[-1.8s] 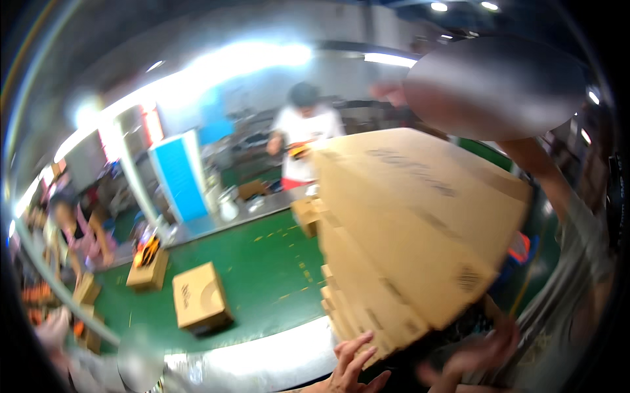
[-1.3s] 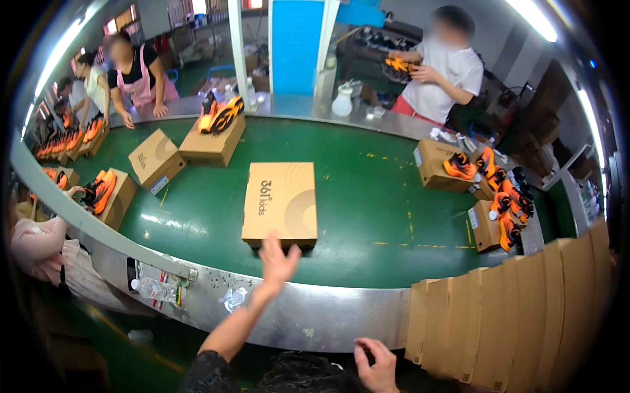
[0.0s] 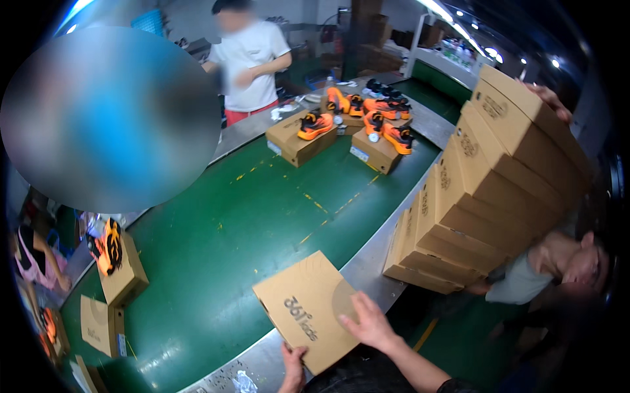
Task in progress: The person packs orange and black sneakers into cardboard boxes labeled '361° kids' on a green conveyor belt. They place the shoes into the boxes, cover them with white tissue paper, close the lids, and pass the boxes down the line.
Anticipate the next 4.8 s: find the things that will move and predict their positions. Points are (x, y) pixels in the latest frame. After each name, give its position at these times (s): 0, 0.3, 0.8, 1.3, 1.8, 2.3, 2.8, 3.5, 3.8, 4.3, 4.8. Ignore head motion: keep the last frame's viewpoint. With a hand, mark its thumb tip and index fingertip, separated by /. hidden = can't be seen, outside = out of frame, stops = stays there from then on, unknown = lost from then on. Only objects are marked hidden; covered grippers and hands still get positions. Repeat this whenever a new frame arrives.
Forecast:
361° kids cardboard shoebox: (310, 310) (329, 309) (331, 306) (360, 286) (398, 258) (396, 262) (396, 262) (409, 241) (422, 218) stops
orange and black sneaker: (398, 138) (398, 138) (398, 138) (398, 138) (398, 138) (398, 138) (398, 138) (398, 138) (398, 138) (395, 131) (386, 132)
left hand: (302, 348)/(293, 336) (322, 348)/(315, 342) (299, 354)/(299, 348) (295, 368)/(296, 364) (300, 375)/(300, 374) outside outside (362, 326)/(355, 323) (358, 301)/(349, 300) (371, 165)/(358, 172) (377, 164)/(371, 171)
right hand: (342, 318)/(351, 296) (323, 326)/(333, 305) (311, 349)/(316, 323) (348, 329)/(350, 300) (384, 308)/(387, 287) (409, 341)/(411, 343) (406, 345)/(409, 346) (398, 269)/(406, 244) (424, 204)/(430, 193) (390, 137)/(395, 140) (372, 126)/(380, 134)

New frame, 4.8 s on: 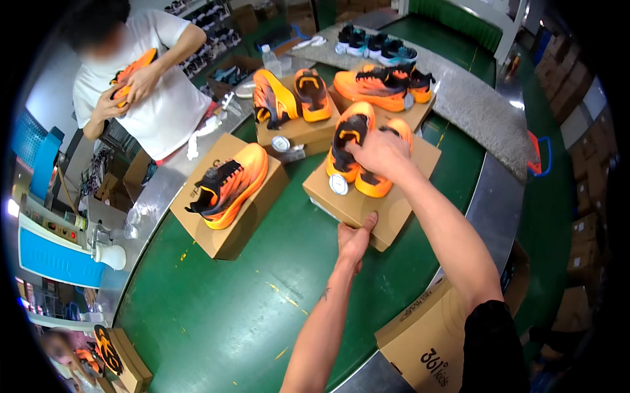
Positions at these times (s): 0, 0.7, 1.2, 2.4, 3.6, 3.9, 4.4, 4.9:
361° kids cardboard shoebox: (372, 192) (328, 255) outside outside outside outside stops
orange and black sneaker: (349, 140) (286, 212) (289, 389) outside stops
orange and black sneaker: (384, 159) (338, 227) outside outside outside outside outside outside
left hand: (371, 216)/(363, 220) (314, 291)/(312, 287) outside outside unknown
right hand: (350, 148)/(372, 156) (305, 243)/(324, 238) outside outside outside outside outside outside

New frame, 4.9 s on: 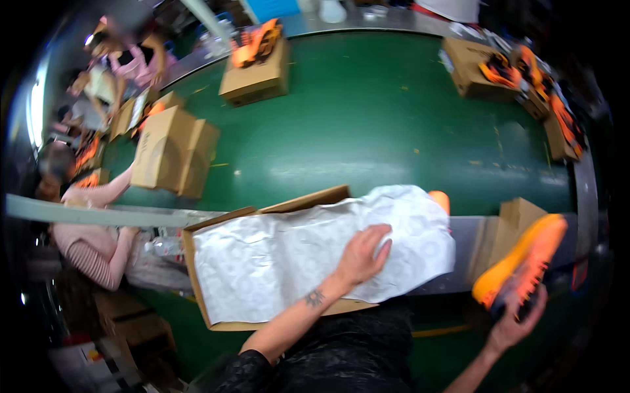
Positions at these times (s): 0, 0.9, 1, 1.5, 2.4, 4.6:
361° kids cardboard shoebox: (300, 260) (300, 260) (300, 260) (300, 260) (300, 260) (310, 246)
orange and black sneaker: (439, 201) (439, 201) (439, 201) (449, 242) (300, 244) hidden
orange and black sneaker: (522, 265) (288, 258) (285, 231) hidden hidden hidden
white patterned tissue paper: (320, 253) (303, 247) (345, 241) (359, 233) (345, 237) hidden
left hand: (386, 246)/(387, 231) (252, 305)/(251, 300) (334, 303)/(335, 285) (324, 256)/(316, 248) (302, 274)/(286, 256) (296, 310)/(270, 294)
right hand: (520, 296)/(542, 281) (319, 279)/(329, 259) (368, 296)/(376, 276) (429, 274)/(442, 269) (327, 283)/(346, 264) (323, 224)/(336, 202)

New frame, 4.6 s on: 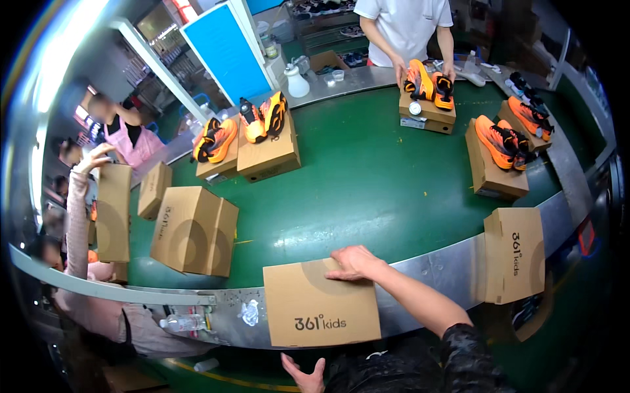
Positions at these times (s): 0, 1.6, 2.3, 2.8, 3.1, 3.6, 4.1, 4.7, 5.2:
361° kids cardboard shoebox: (322, 302) (531, 258) (534, 252) (537, 248) stops
361° kids cardboard shoebox: (427, 110) (427, 110) (419, 145) (414, 165) (411, 175) (412, 178) (353, 266) (349, 318) (346, 318)
orange and black sneaker: (418, 81) (418, 81) (407, 123) (400, 148) (395, 161) (398, 170) (446, 227) (425, 270) (425, 270)
orange and black sneaker: (443, 90) (443, 90) (434, 119) (428, 135) (424, 143) (413, 145) (473, 214) (455, 256) (455, 256)
left hand: (319, 360)/(292, 351) (483, 265)/(467, 255) (412, 298)/(380, 287) (406, 302)/(374, 293) (387, 226)/(354, 232) (411, 199)/(394, 204) (366, 306)/(357, 303) (338, 320)/(313, 296) (296, 329)/(295, 326)
right hand: (330, 280)/(339, 259) (556, 288)/(555, 277) unknown

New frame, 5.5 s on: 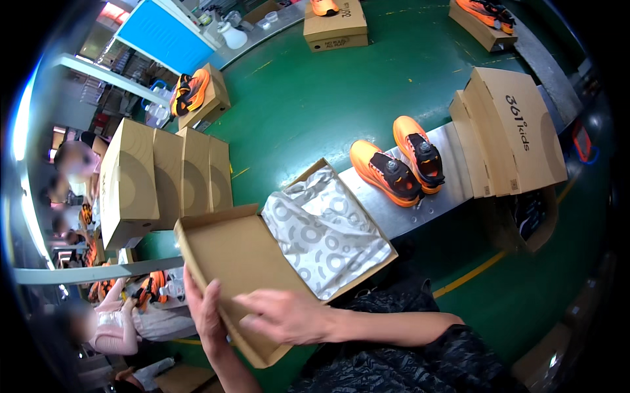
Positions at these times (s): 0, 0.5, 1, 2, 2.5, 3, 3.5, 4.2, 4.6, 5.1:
361° kids cardboard shoebox: (305, 251) (292, 250) stops
orange and black sneaker: (385, 174) (385, 174) (385, 174) (385, 174) (385, 174) (385, 174) (385, 174) (385, 174) (430, 203) (309, 252)
orange and black sneaker: (418, 153) (418, 153) (418, 153) (419, 34) (298, 246) (269, 224) hidden hidden hidden hidden
white patterned tissue paper: (325, 231) (266, 249) (290, 250) (317, 231) (299, 266) (292, 258) (323, 200) (351, 178) (340, 186) (297, 178)
left hand: (220, 284)/(196, 258) (251, 326)/(238, 284) (278, 302)/(258, 272) (346, 187)/(339, 170) (265, 319)/(231, 319) (259, 329)/(252, 333) (333, 263)/(328, 244) (355, 211)/(358, 188) (350, 189)/(351, 166) (330, 295)/(328, 247)
right hand: (268, 313)/(265, 284) (251, 323)/(245, 304) (323, 241)/(321, 233) (488, 80)/(465, 42) (321, 248)/(316, 238) (329, 217)/(322, 211) (378, 153)/(360, 146) (413, 232)/(421, 212) (430, 230)/(441, 214) (371, 257)/(372, 193)

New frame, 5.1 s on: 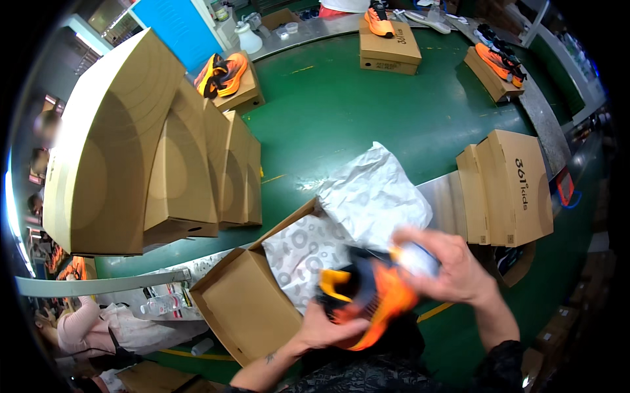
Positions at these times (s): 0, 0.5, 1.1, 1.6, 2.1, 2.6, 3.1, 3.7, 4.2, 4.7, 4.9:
361° kids cardboard shoebox: (285, 285) (285, 285) (285, 285) (289, 286) (294, 292) (340, 282) (328, 273) (373, 264) (567, 192) (516, 183) (507, 180)
orange and black sneaker: (369, 298) (329, 247) (335, 246) hidden hidden hidden hidden hidden hidden hidden hidden
white patterned tissue paper: (345, 221) (345, 221) (327, 258) (298, 269) (317, 273) hidden hidden hidden hidden hidden hidden
left hand: (365, 327)/(358, 284) (331, 292)/(305, 269) (343, 271)/(333, 246) (232, 337)/(217, 336) (270, 376)/(236, 347) (340, 340)/(356, 314) (319, 301)/(304, 294) (324, 321)/(334, 296) (546, 197)/(534, 191) (476, 242)/(474, 226) (476, 236)/(472, 229)
right hand: (409, 299)/(414, 249) (344, 277)/(362, 254) (420, 248)/(428, 234) (323, 269)/(318, 249) (361, 277)/(368, 260) (368, 230)/(366, 196) (363, 257)/(371, 233) (428, 284)/(422, 246) (581, 215)/(568, 203) (541, 226)/(531, 213) (529, 224)/(524, 214)

